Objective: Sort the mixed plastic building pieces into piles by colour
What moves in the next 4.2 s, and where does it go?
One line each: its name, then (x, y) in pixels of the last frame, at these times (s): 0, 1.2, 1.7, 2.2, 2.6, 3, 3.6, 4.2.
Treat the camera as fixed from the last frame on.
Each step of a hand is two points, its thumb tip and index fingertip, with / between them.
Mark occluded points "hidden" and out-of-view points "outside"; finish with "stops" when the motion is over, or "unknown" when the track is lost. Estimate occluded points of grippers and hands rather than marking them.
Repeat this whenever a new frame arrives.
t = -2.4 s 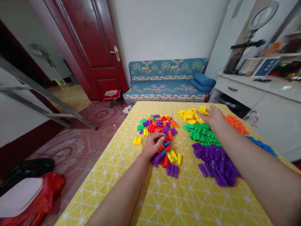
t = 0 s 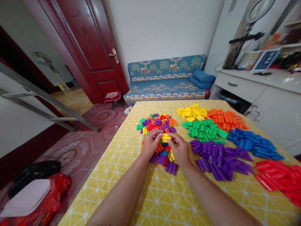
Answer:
bunch of purple building pieces: hidden (167, 131) (165, 134) (166, 136) (208, 134) (235, 151) hidden hidden
left hand: (162, 134)/(164, 133) (161, 135)/(163, 129) (159, 134)/(158, 127) (163, 137)/(161, 128) (162, 137)/(162, 130) (162, 136)/(161, 130) (162, 136)/(162, 131) (153, 132)/(155, 130)
right hand: (169, 140)/(168, 135) (169, 134)/(167, 129) (170, 134)/(170, 134) (165, 137)/(164, 136) (208, 134)/(206, 134) (234, 146)/(236, 150) (193, 151)/(191, 149) (164, 142)/(164, 131)

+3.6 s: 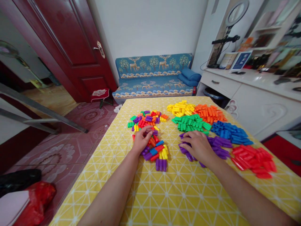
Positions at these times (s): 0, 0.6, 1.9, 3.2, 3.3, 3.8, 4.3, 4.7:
small purple building piece: hidden (154, 133) (159, 132) (159, 132) (160, 132) (178, 127) (218, 139) hidden
left hand: (153, 132)/(153, 127) (144, 128)/(146, 126) (146, 134)/(146, 130) (153, 133)/(153, 130) (154, 134)/(153, 130) (154, 135)/(154, 132) (153, 134)/(154, 131) (152, 134)/(154, 129)
right hand: (181, 143)/(180, 142) (156, 137)/(154, 126) (157, 134)/(157, 131) (159, 134)/(156, 128) (159, 134)/(156, 127) (175, 127)/(176, 124) (211, 135)/(211, 136) (180, 139)/(175, 136)

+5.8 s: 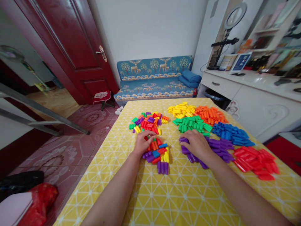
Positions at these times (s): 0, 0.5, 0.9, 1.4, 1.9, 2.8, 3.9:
red plastic building piece: hidden (159, 142) (160, 135) (159, 135) (159, 136) (159, 136) (149, 147)
left hand: (155, 136)/(155, 135) (152, 133)/(153, 132) (155, 135)/(156, 132) (155, 135)/(156, 133) (154, 134)/(155, 135) (148, 131)/(151, 135) (139, 127)/(147, 131)
right hand: (181, 142)/(180, 138) (160, 146)/(155, 137) (158, 137)/(156, 133) (158, 136)/(156, 135) (158, 137)/(156, 136) (157, 137)/(156, 136) (146, 149)/(143, 144)

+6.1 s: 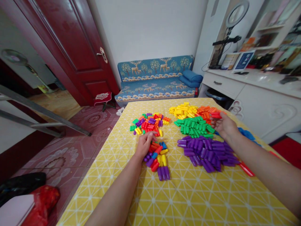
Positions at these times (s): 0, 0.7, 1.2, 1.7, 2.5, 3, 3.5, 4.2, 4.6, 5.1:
red plastic building piece: (216, 116) (237, 130) (251, 153) hidden hidden hidden hidden hidden hidden hidden
green plastic building piece: (152, 141) (152, 141) (152, 141) (152, 141) (152, 141) (155, 142) (157, 142) (159, 142) (159, 140) (162, 142)
left hand: (153, 133)/(158, 134) (153, 134)/(158, 134) (153, 134)/(158, 134) (153, 133)/(158, 135) (146, 131)/(151, 134) (155, 138)/(156, 136) (157, 143)/(162, 141) (158, 141)/(162, 139) (161, 142)/(161, 136) (162, 143)/(162, 140)
right hand: (219, 114)/(213, 117) (240, 130)/(242, 127) (253, 150)/(254, 147) (202, 151)/(198, 149) (165, 144)/(162, 140) (161, 150)/(159, 142) (160, 149)/(160, 144) (162, 145)/(161, 141) (161, 146)/(159, 136) (162, 144)/(162, 142)

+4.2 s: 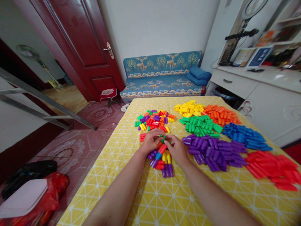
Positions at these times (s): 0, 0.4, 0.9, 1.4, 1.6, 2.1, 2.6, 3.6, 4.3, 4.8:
green plastic building piece: (163, 139) (164, 136) (166, 138) (167, 137) (169, 134) (207, 120) hidden hidden hidden hidden
yellow two-tube building piece: (143, 127) (143, 127) (143, 127) (143, 127) (143, 127) (143, 127) (143, 127) (143, 127) (143, 125) (150, 130)
left hand: (163, 138)/(166, 136) (165, 138)/(165, 133) (167, 139)/(166, 136) (166, 139)/(166, 136) (163, 136)/(164, 135) (163, 136)/(164, 136) (162, 136)/(164, 135) (156, 131)/(159, 129) (150, 131)/(147, 125) (152, 130)/(154, 127)
right hand: (166, 141)/(165, 137) (165, 142)/(163, 132) (166, 141)/(166, 138) (170, 137)/(169, 133) (170, 135)/(171, 133) (204, 120)/(210, 117) (207, 121)/(216, 116) (165, 139)/(163, 137) stops

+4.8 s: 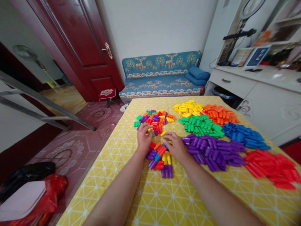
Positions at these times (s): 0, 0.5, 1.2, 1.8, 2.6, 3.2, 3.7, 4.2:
yellow two-tube building piece: (149, 130) (159, 133) (163, 135) (173, 129) (190, 109) hidden hidden hidden
left hand: (151, 130)/(154, 127) (162, 136)/(162, 131) (165, 139)/(163, 136) (161, 134)/(163, 133) (161, 134)/(164, 134) (150, 130)/(143, 121) (147, 127)/(143, 121) (141, 118)/(136, 114)
right hand: (164, 140)/(162, 139) (165, 140)/(163, 137) (165, 141)/(162, 132) (175, 132)/(175, 128) (187, 111)/(188, 105) (158, 119)/(161, 113) (156, 131)/(155, 126) (164, 131)/(162, 129)

